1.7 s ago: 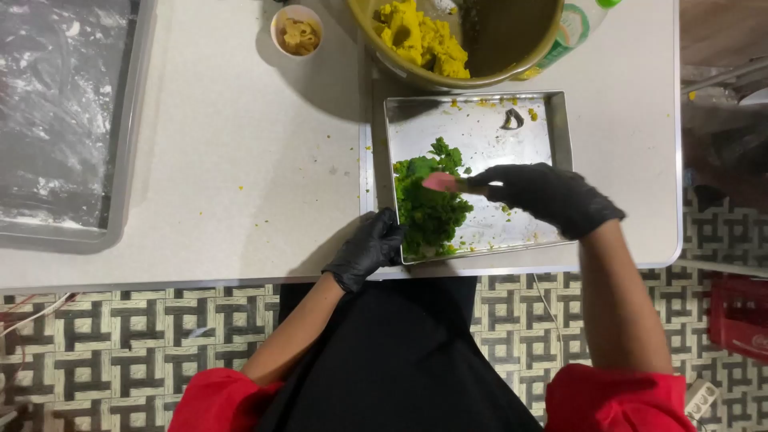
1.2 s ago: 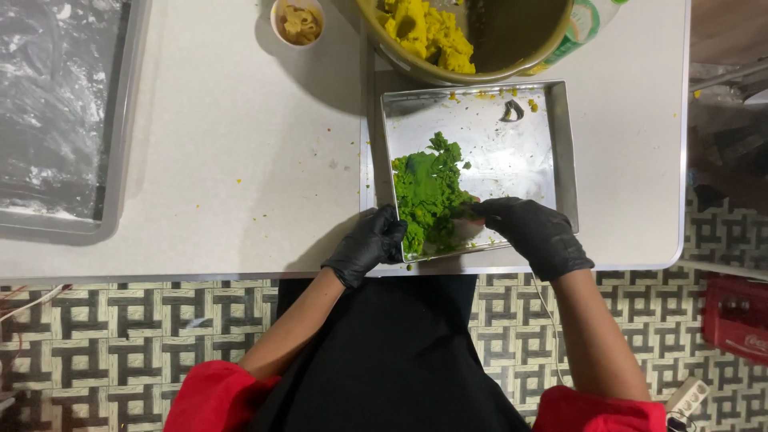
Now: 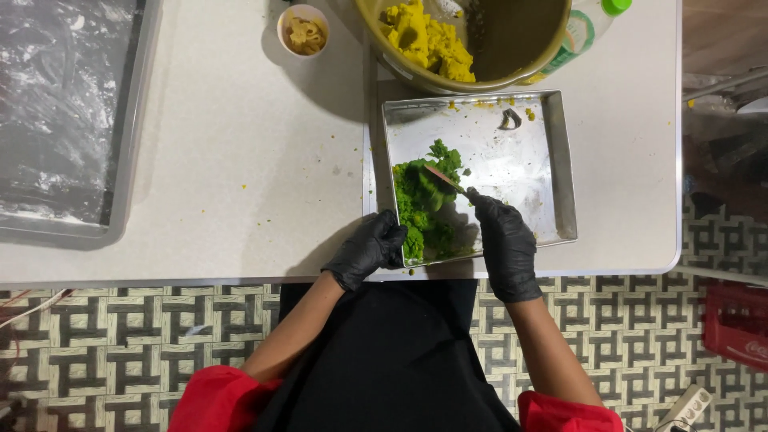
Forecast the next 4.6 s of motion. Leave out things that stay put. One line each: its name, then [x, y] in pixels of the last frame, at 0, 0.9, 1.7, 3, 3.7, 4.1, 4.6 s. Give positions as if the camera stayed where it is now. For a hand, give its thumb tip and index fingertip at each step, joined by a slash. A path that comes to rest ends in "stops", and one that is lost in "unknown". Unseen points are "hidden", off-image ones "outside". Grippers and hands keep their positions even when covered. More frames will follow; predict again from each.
pink spatula: [444, 178] [434, 166] [424, 193] [456, 142] [434, 189] [468, 171] [420, 141]
right hand: [473, 207]/[472, 190] [465, 185]/[454, 174] [454, 225]/[440, 209] [484, 162]/[486, 171] [462, 213]/[456, 204] [506, 191]/[498, 182] [445, 128]/[449, 133]

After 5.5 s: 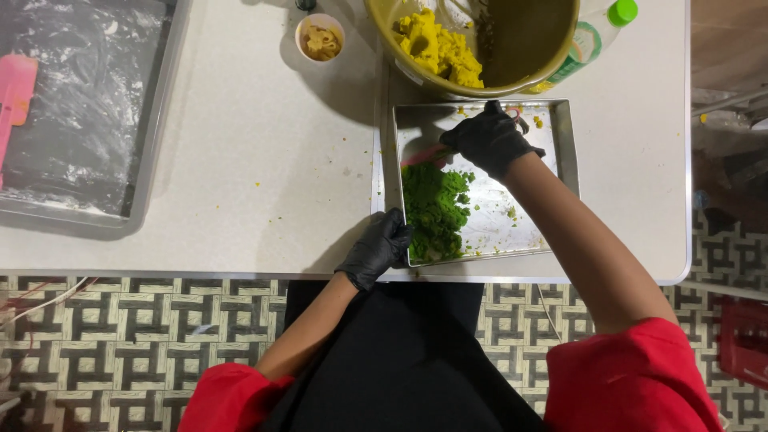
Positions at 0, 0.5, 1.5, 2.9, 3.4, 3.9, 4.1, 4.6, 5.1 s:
pink spatula: [430, 157] [443, 196] [430, 170] [430, 184] [500, 240] [450, 236] [452, 213] [475, 170] [442, 207]
green dough: [436, 211] [434, 221] [432, 217] [433, 209] [434, 205] [435, 200] [436, 188] [436, 193] [434, 198]
right hand: [448, 137]/[463, 142] [482, 205]/[469, 194] [456, 187]/[444, 173] [443, 228]/[441, 193] [540, 240]/[517, 233] [457, 233]/[453, 221] [475, 222]/[463, 211] [496, 199]/[491, 179] [475, 234]/[461, 219]

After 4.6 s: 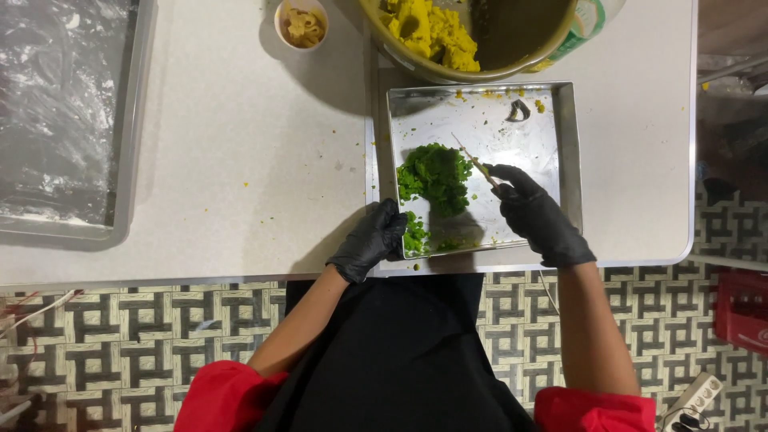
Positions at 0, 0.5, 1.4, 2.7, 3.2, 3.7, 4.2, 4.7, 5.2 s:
pink spatula: [473, 161] [440, 201] [427, 178] [436, 161] [438, 217] [419, 163] [441, 213] [465, 149] [440, 151]
right hand: [495, 191]/[489, 170] [475, 228]/[460, 213] [461, 186]/[442, 173] [465, 194]/[458, 175] [469, 234]/[457, 230] [439, 185]/[432, 179] [476, 235]/[463, 223] [492, 179]/[486, 155] [462, 177]/[453, 154]

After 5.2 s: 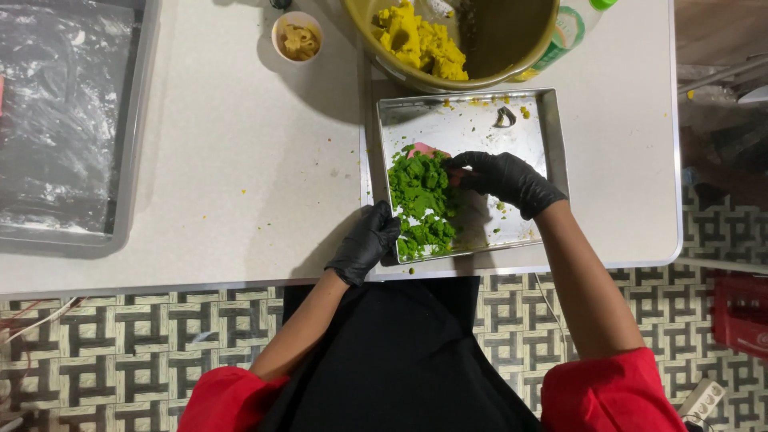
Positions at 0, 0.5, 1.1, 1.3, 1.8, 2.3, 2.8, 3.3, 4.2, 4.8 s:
pink spatula: [432, 156] [433, 185] [440, 174] [420, 171] [420, 194] [463, 140] [409, 147] [425, 164] [462, 196] [443, 217]
green dough: [422, 200] [425, 208] [425, 206] [419, 204] [422, 201] [423, 202] [421, 204] [427, 210] [429, 216] [430, 207]
right hand: [454, 180]/[445, 158] [478, 214]/[457, 188] [469, 208]/[459, 183] [448, 200]/[440, 180] [446, 246]/[430, 210] [491, 155]/[491, 148] [433, 124]/[439, 133] [454, 154]/[456, 159] [504, 209]/[489, 191] [468, 228]/[463, 215]

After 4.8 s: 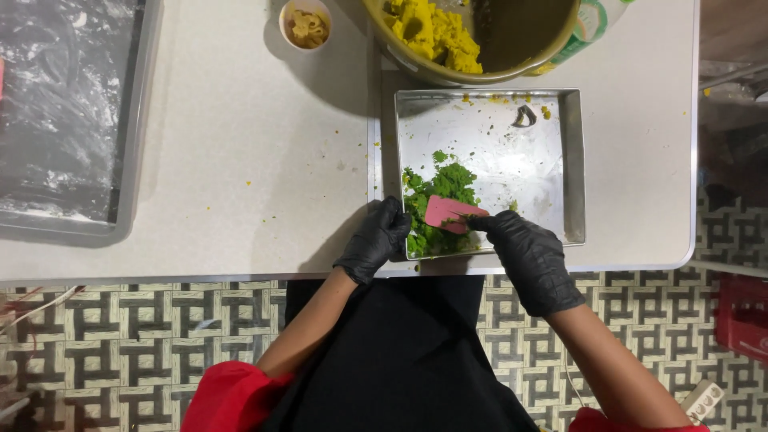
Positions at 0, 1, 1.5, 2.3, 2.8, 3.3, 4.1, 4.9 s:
pink spatula: [452, 215] [430, 165] [423, 173] [425, 170] [465, 248] [435, 238] [427, 237] [439, 224]
right hand: [477, 227]/[473, 213] [465, 189]/[452, 175] [444, 215]/[434, 183] [449, 193]/[434, 173] [503, 246]/[487, 243] [466, 240]/[454, 233] [447, 253]/[430, 232] [459, 242]/[450, 229]

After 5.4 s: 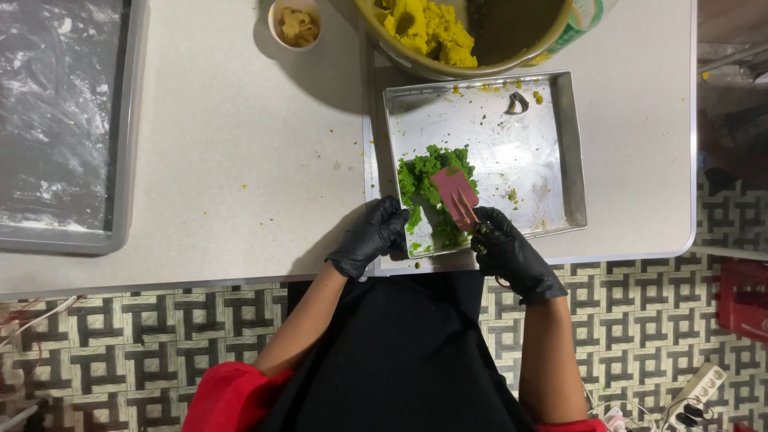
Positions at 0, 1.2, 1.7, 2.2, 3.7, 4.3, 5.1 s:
pink spatula: [456, 197] [444, 183] [467, 180] [440, 211] [465, 145] [448, 183] [447, 181]
green dough: [432, 191] [432, 190] [434, 197] [437, 193] [433, 201] [437, 211] [435, 209]
right hand: [479, 231]/[473, 214] [458, 226]/[451, 201] [499, 213]/[494, 189] [472, 239]/[456, 221] [497, 135]/[484, 133] [472, 193]/[479, 181] [468, 208]/[456, 187]

